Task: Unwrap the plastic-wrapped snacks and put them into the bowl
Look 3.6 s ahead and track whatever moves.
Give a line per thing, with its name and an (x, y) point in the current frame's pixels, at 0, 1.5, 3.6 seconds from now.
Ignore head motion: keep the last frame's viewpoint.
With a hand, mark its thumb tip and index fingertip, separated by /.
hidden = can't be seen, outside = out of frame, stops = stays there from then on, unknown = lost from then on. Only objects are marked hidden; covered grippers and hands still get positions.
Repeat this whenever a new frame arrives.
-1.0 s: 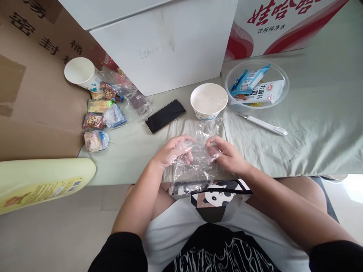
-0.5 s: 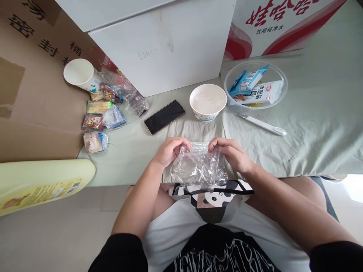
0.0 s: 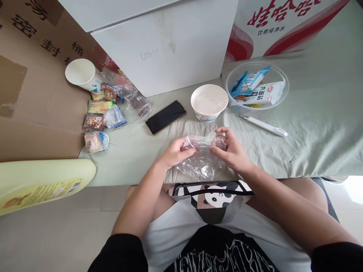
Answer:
left hand: (197, 149)/(196, 141) (188, 139)/(186, 144) unknown
right hand: (209, 148)/(214, 133) (216, 144)/(213, 152) (221, 142)/(212, 138)

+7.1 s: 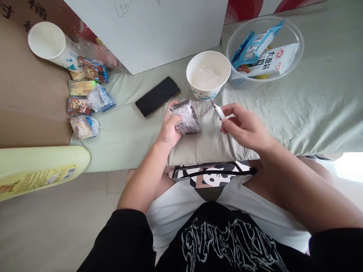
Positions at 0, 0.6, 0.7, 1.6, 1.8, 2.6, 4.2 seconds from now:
brown cocoa snack packet: (187, 117) (198, 117) (198, 117) (190, 116) (190, 115) (194, 108) (305, 19)
clear plastic wrap: (186, 116) (198, 115) (199, 115) (192, 116) (194, 115) (197, 109) (168, 132)
white utility knife: (223, 117) (208, 122) (210, 122) (242, 109) (250, 107) stops
left hand: (183, 112)/(178, 105) (198, 118)/(189, 110) (198, 117)/(189, 109) (177, 109)/(175, 111) (188, 119)/(185, 110) (193, 129)/(184, 106) (144, 108)/(144, 122)
right hand: (220, 121)/(219, 115) (205, 125)/(200, 120) (208, 124)/(202, 119) (227, 116)/(223, 111) (216, 123)/(211, 108) (219, 116)/(217, 109) (278, 48)/(290, 25)

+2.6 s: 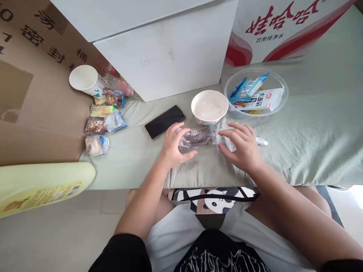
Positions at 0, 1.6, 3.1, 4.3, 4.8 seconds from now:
brown cocoa snack packet: (199, 137) (284, 80) (273, 87) stops
clear plastic wrap: (201, 135) (175, 156) (196, 153) (202, 152) (200, 147)
left hand: (197, 153)/(189, 132) (156, 136)/(154, 146) (174, 135)/(171, 143) (174, 138)/(167, 124) (161, 131)/(158, 127)
right hand: (221, 143)/(219, 137) (268, 94)/(275, 78) (223, 137)/(225, 141) (234, 125)/(237, 119) (235, 125)/(238, 120)

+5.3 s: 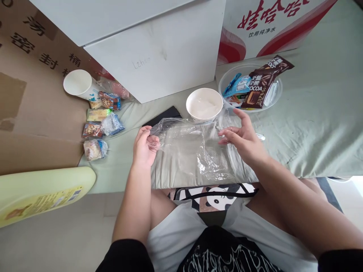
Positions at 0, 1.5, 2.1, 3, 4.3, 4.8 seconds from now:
clear plastic wrap: (194, 147) (195, 147) (197, 147) (207, 194) (207, 168) (201, 160)
left hand: (151, 130)/(149, 129) (160, 133)/(152, 123) (167, 138)/(168, 135) (180, 139)/(168, 150) (193, 143)/(192, 138) (193, 143)/(188, 136)
right hand: (223, 130)/(230, 114) (224, 131)/(222, 124) (229, 128)/(226, 130) (210, 161)/(198, 165) (205, 149)/(210, 150) (206, 150)/(212, 153)

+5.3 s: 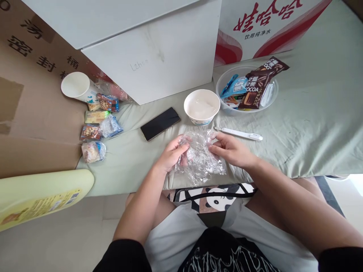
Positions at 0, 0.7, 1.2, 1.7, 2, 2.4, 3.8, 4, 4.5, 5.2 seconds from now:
clear plastic wrap: (200, 156) (205, 160) (197, 152) (195, 152) (195, 153) (196, 149) (199, 158) (185, 148) (171, 165) (203, 106)
left hand: (193, 144)/(191, 141) (192, 148)/(192, 149) (191, 153)/(191, 142) (190, 146)/(185, 143) (187, 149)/(184, 144) (196, 149)/(190, 143) (195, 155)/(185, 152) (185, 145)/(175, 138) (164, 154)/(162, 156) (199, 105)/(201, 105)
right hand: (205, 148)/(208, 146) (214, 135)/(210, 149) (204, 156)/(204, 147) (204, 150)/(205, 150) (202, 158)/(202, 143) (203, 157)/(210, 155) (204, 149)/(206, 149) (204, 152)/(204, 154) (207, 166)/(211, 169) (208, 161)/(211, 166)

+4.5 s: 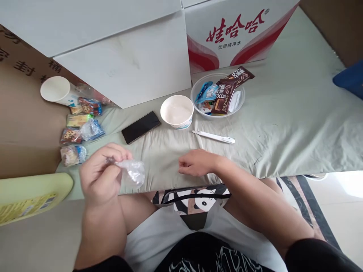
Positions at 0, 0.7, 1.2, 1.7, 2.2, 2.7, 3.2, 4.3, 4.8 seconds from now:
clear plastic wrap: (132, 171) (180, 112) hidden hidden hidden hidden hidden hidden hidden
white utility knife: (214, 137) (214, 137) (214, 137) (214, 137) (214, 137) (202, 139) (189, 137) (179, 152) (183, 145)
plastic-wrapped blue and white snack: (92, 130) (92, 130) (92, 130) (94, 129) (152, 142) (158, 140) (174, 147) (169, 145) (166, 140)
left hand: (126, 161)/(123, 163) (175, 111)/(178, 111) (144, 122)/(149, 118) (103, 136)/(89, 126) (151, 155)/(148, 138) (157, 145)/(149, 140) (168, 160)/(164, 130) (165, 149)/(165, 142) (167, 147)/(161, 139)
right hand: (180, 170)/(185, 173) (181, 166)/(184, 170) (186, 164)/(186, 168) (180, 157)/(182, 160) (190, 143)/(190, 145) (197, 142)/(200, 141) (181, 145)/(188, 142) (177, 155)/(171, 149) (180, 147)/(177, 144)

